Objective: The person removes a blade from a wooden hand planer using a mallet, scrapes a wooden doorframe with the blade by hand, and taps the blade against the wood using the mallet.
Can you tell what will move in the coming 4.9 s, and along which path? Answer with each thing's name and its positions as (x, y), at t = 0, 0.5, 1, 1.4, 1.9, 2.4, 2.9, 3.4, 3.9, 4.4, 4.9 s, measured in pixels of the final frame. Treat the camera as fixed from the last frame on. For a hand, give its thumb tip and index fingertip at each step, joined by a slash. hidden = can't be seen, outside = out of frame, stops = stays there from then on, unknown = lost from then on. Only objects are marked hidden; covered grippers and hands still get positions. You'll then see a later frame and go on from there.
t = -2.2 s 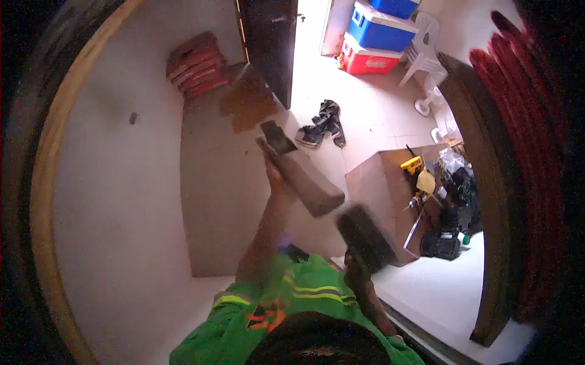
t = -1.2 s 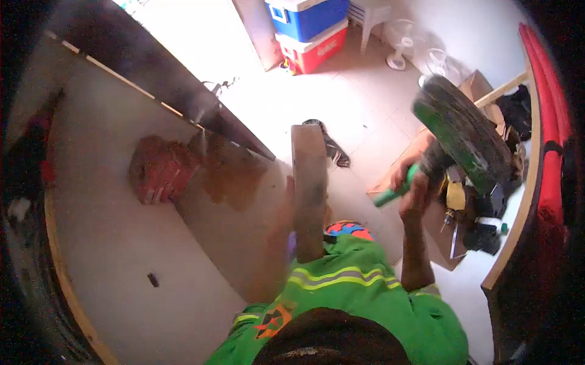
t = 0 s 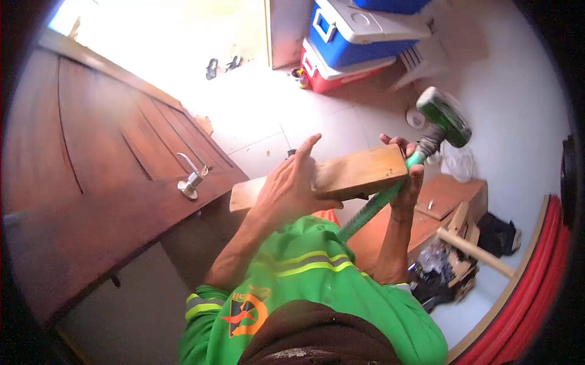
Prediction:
wooden hand planer body: (324, 178) (343, 126) (353, 114) (298, 111) (304, 110) (293, 125) (295, 118) (318, 116) (319, 116) (319, 59) outside
green-handled mallet: (422, 153) (432, 92) (448, 81) (429, 80) (375, 53) (355, 57) (362, 53) (377, 65) (430, 59) (443, 79) (425, 52)
flat metal planer blade: hidden hidden hidden (315, 78) (337, 86) (335, 91) (333, 96) (356, 78) (414, 54) (431, 68) (424, 42)
short dark planer wedge: hidden hidden hidden hidden hidden hidden (323, 119) (337, 105) hidden hidden hidden
left hand: (336, 206)/(313, 136) (361, 150)/(320, 87) (334, 151)/(317, 110) (309, 147)/(308, 135) (303, 164)/(311, 149) (294, 162)/(305, 148) (292, 156)/(310, 141) (313, 133)/(335, 127) (315, 124)/(337, 129) (327, 86)/(320, 71) outside
right hand: (412, 166)/(405, 154) (413, 101)/(421, 91) (412, 88)/(430, 75) (403, 77)/(409, 70) (400, 57)/(384, 53) (366, 56)/(361, 63) (360, 57)/(353, 62) (379, 72)/(362, 66) (419, 46)/(417, 43) (433, 64)/(434, 65) (425, 39)/(425, 39)

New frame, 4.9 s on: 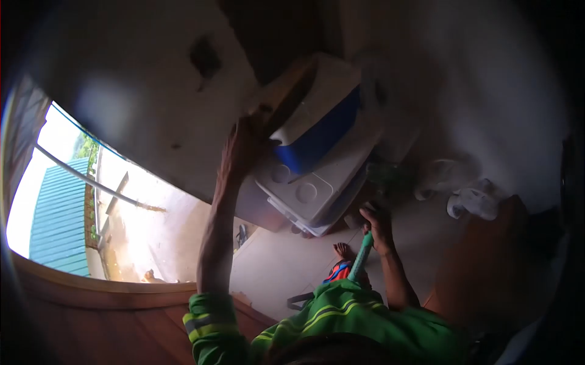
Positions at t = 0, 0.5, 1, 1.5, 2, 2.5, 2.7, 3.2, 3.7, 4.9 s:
wooden hand planer body: (279, 105) (282, 73) (278, 77) (278, 77) (278, 77) (278, 77) (278, 77) hidden hidden hidden
green-handled mallet: (377, 205) (356, 176) (353, 172) (361, 168) (347, 164) (347, 164) (347, 164) (347, 164) (347, 164) hidden
flat metal planer blade: (364, 215) (350, 179) (347, 175) (312, 180) (324, 184) (363, 147) (346, 150) (244, 234) (202, 267) hidden
left hand: (275, 145)/(251, 121) (292, 78)/(270, 68) (350, 187)/(349, 170) (316, 183)/(326, 181) (323, 183)/(336, 188) (321, 182)/(317, 175) (312, 180)/(304, 168) (240, 241)/(244, 237) (198, 269)/(203, 264) (182, 195)/(172, 174)
right hand: (364, 211)/(365, 206) (346, 173)/(348, 172) (343, 169)/(342, 169) (352, 164)/(363, 156) (325, 164)/(325, 163) (369, 130)/(369, 133) (360, 144)/(361, 142) (264, 252)/(250, 241) (196, 271)/(202, 265) (218, 252)/(224, 250)

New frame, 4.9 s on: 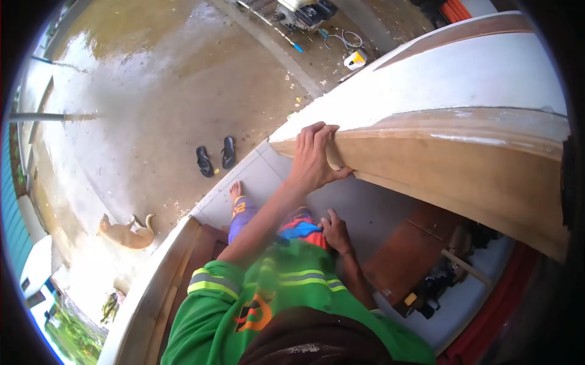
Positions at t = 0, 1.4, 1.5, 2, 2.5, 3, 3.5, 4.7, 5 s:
flat metal planer blade: hidden hidden hidden (293, 174) (294, 166) (293, 162) stops
left hand: (347, 168)/(334, 126) (350, 166)/(331, 124) (349, 166)/(331, 124) (322, 132)/(340, 139) (328, 159)/(339, 154) (293, 166)/(293, 161) (294, 158)/(296, 159) stops
right hand: (326, 218)/(328, 214) (305, 197)/(299, 197) (304, 191)/(295, 191) (291, 175)/(293, 173) (293, 168)/(291, 166) (292, 167)/(292, 162) (294, 164)/(296, 160) stops

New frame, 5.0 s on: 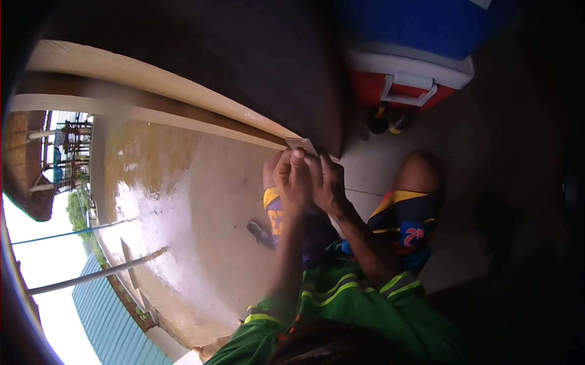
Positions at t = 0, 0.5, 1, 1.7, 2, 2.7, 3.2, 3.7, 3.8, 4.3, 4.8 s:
left hand: (293, 151)/(309, 154) (300, 149)/(312, 161) (301, 152)/(310, 164) (303, 151)/(313, 163) (303, 152)/(313, 158) (297, 153)/(307, 166) (297, 151)/(309, 165) (300, 151)/(309, 159) (300, 152)/(311, 161) (298, 153)/(307, 163) (296, 149)/(306, 160)

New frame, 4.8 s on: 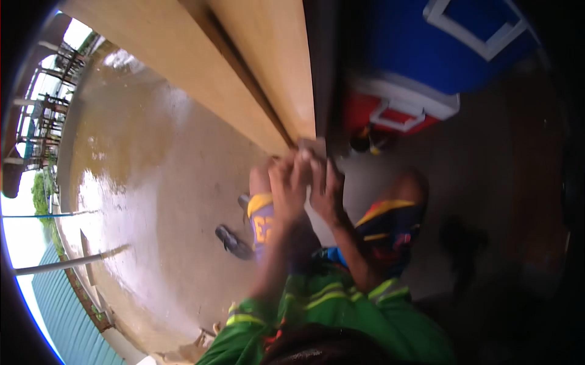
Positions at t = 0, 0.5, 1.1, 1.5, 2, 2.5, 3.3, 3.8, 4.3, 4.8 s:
flat metal planer blade: (313, 149) (317, 156) (315, 148) (316, 155) (318, 148) (310, 165) (317, 155) stops
left hand: (309, 153)/(312, 165) (311, 158)/(315, 170) (310, 151)/(314, 161) (311, 155)/(313, 167) (311, 151)/(316, 162) (301, 170)/(313, 172) (306, 164)/(316, 170) (306, 160)/(312, 167) stops

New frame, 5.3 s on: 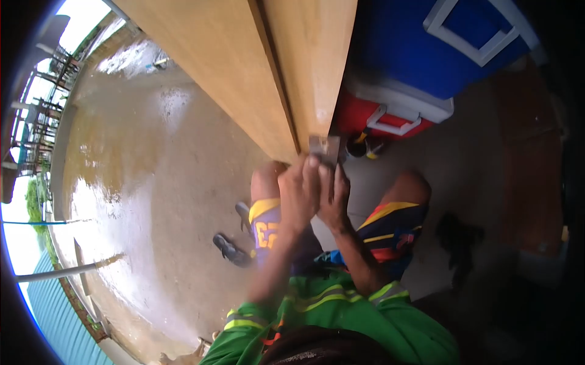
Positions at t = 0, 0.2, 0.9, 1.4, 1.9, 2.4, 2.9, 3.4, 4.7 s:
flat metal planer blade: (324, 150) (322, 152) (321, 152) (321, 148) (322, 159) (323, 152) (324, 135) (320, 161) (323, 148)
left hand: (312, 159)/(316, 168) (312, 163)/(317, 170) (313, 162)/(315, 166) (312, 156)/(316, 162) (313, 161)/(319, 164) (314, 156)/(319, 161) (319, 153)/(318, 154) (310, 166)/(316, 169) (313, 156)/(318, 161)

